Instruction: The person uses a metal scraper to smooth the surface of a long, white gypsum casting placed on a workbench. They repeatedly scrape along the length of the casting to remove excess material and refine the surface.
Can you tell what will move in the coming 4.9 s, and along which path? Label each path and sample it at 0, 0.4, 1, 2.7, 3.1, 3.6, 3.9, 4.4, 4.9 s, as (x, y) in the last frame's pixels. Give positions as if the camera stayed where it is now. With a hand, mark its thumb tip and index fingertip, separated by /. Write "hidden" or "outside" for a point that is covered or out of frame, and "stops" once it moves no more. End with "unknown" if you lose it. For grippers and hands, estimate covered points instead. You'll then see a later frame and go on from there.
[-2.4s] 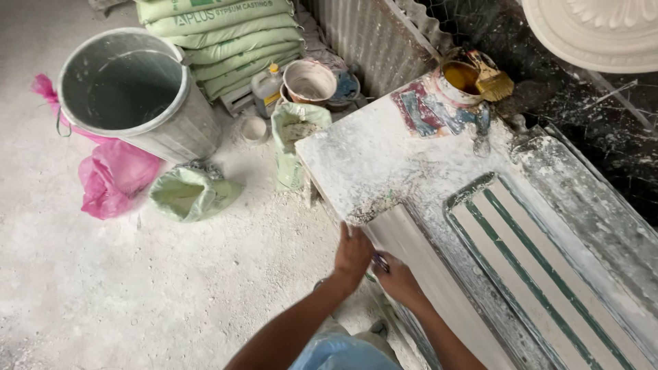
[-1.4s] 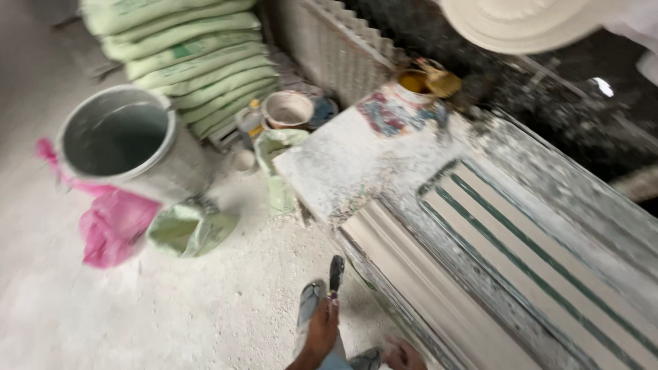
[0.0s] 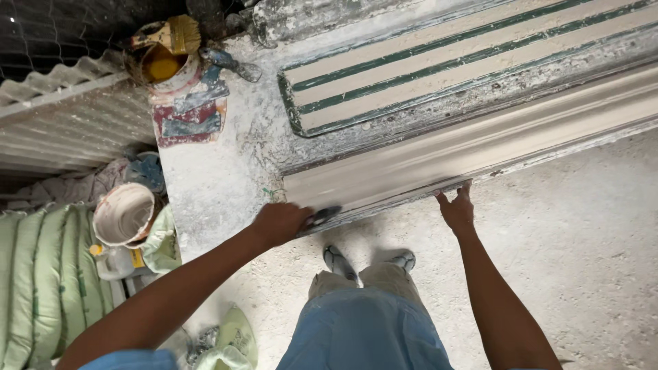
metal scraper: (319, 217) (336, 216) (355, 202) (314, 223) (323, 223) (315, 225) (330, 219) (253, 199) (267, 187)
left hand: (308, 221)/(306, 215) (326, 220)/(322, 214) (336, 214)/(347, 203) (301, 233)/(298, 229) (308, 236)/(303, 228) (303, 234)/(311, 220) (316, 229)/(313, 220) (277, 213)/(267, 218) (291, 198)/(276, 204)
right hand: (430, 187)/(475, 172) (434, 194)/(472, 179) (386, 174)/(409, 159) (401, 155)/(405, 139) (447, 168)/(450, 147) (460, 185)/(503, 165) (458, 183)/(501, 167) (445, 212)/(443, 206) (436, 197)/(429, 199)

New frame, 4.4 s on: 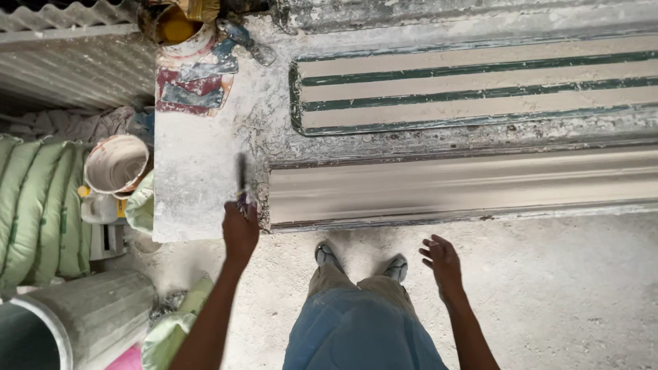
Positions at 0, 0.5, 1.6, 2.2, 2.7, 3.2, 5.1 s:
metal scraper: (242, 183) (259, 174) (321, 214) (350, 207) (332, 207) (388, 206) (312, 230)
left hand: (262, 203)/(251, 205) (281, 191)/(265, 193) (306, 223)/(313, 211) (337, 209)/(338, 205) (326, 211)/(327, 206) (377, 210)/(379, 205) (298, 256)/(302, 240)
right hand: (433, 242)/(434, 235) (427, 225)/(421, 225) (451, 219)/(464, 215) (460, 212)/(462, 209) (464, 215)/(473, 212) (464, 214)/(467, 208) (391, 180)/(399, 165)

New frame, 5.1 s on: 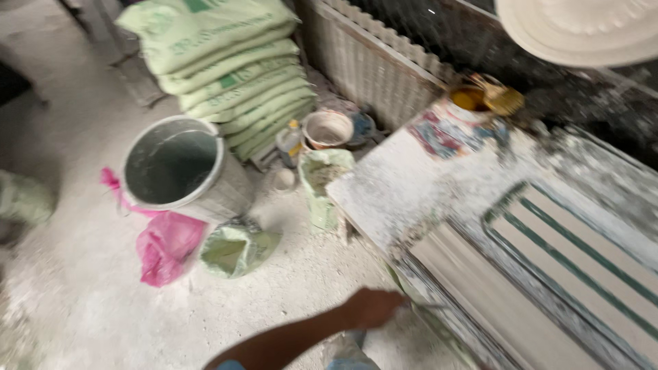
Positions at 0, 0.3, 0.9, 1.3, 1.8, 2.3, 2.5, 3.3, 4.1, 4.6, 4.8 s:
metal scraper: (422, 305) (412, 276) (453, 323) (462, 334) (491, 367) outside outside outside outside outside outside
left hand: (393, 309)/(406, 303) (386, 264)/(407, 266) (434, 307)/(456, 313) (449, 321)/(465, 323) (458, 330)/(480, 337) (466, 350)/(481, 355) (472, 355)/(488, 362) outside outside outside outside
right hand: (513, 347)/(531, 345) outside outside outside outside outside outside outside outside outside outside

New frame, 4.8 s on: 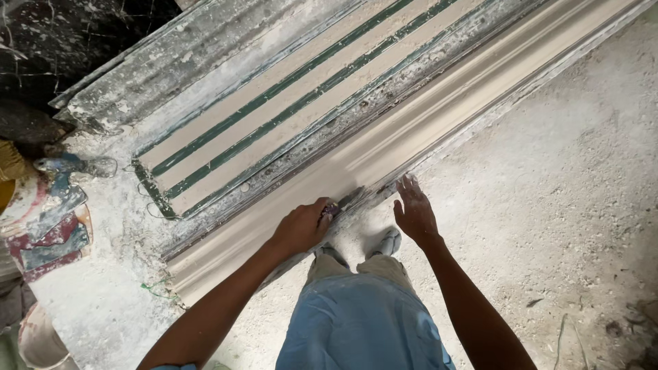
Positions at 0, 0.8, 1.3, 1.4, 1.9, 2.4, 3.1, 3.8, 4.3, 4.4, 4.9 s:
metal scraper: (341, 202) (356, 194) (365, 187) (367, 187) (386, 173) (341, 211) (447, 131) (466, 121) (404, 150) (435, 129) (443, 126)
left hand: (326, 218)/(327, 203) (346, 205)/(349, 198) (348, 201)/(351, 197) (358, 200)/(362, 195) (374, 192)/(381, 181) (312, 231)/(331, 209) (423, 151)/(427, 139) (447, 137)/(445, 133) (400, 160)/(388, 165) (427, 142)/(416, 147) (442, 136)/(428, 140)
right hand: (395, 199)/(397, 177) (396, 204)/(396, 184) (400, 205)/(398, 185) (398, 205)/(396, 185) (399, 206)/(395, 189) (452, 180)/(454, 163) (463, 138)/(483, 114) (459, 132)/(489, 105) stops

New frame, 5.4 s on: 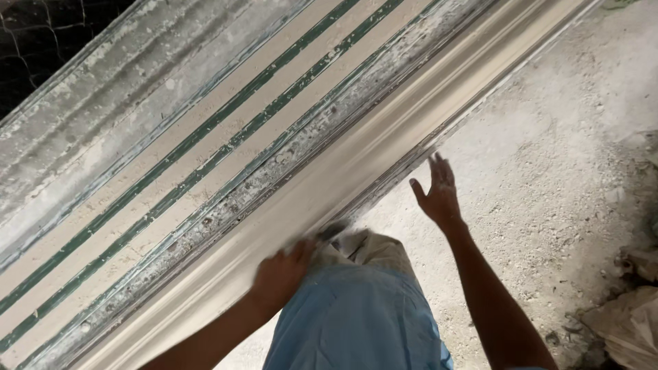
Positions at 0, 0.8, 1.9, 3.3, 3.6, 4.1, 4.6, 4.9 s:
metal scraper: (327, 233) (392, 159) (447, 119) (496, 77) (496, 77) (516, 67) (492, 82) (433, 132)
left hand: (295, 267)/(310, 238) (371, 178)/(375, 163) (427, 144)/(430, 130) (481, 99)/(482, 79) (483, 92)/(483, 78) (520, 72)/(495, 70) (481, 99)/(476, 86) (411, 158)/(423, 133)
right hand: (409, 181)/(430, 155) (475, 121)/(490, 94) (462, 113)/(489, 80) (495, 128)/(490, 122) (488, 115)/(484, 120) (498, 102)/(503, 85) (488, 90)/(513, 64) (491, 82)/(525, 56)

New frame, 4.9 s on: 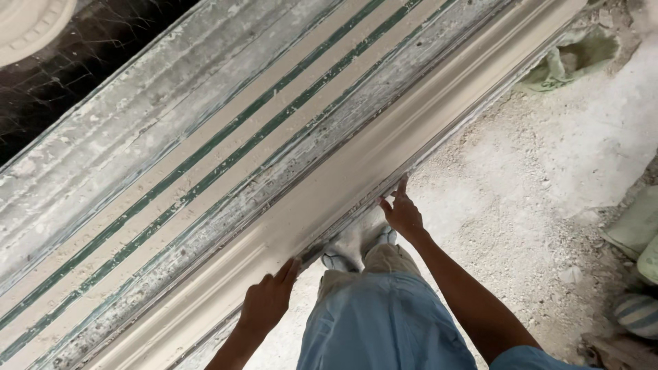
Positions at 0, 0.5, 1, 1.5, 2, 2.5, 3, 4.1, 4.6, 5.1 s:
metal scraper: (308, 255) (377, 193) (381, 196) (340, 227) (381, 178) (387, 181) (383, 189) (382, 187) (444, 135) (444, 134)
left hand: (283, 283)/(296, 257) (361, 208)/(364, 195) (368, 211)/(366, 207) (314, 252)/(324, 231) (362, 196)/(369, 189) (377, 202)/(370, 197) (372, 211)/(368, 203) (361, 207)/(368, 195) (425, 150)/(425, 148) (427, 154)/(430, 143)
right hand: (376, 197)/(409, 171) (383, 193)/(413, 163) (393, 195)/(412, 169) (401, 194)/(403, 171) (412, 186)/(402, 179) (441, 151)/(452, 124) (436, 148)/(453, 124) (450, 145)/(455, 127) (455, 142)/(455, 127) (460, 148)/(449, 136)

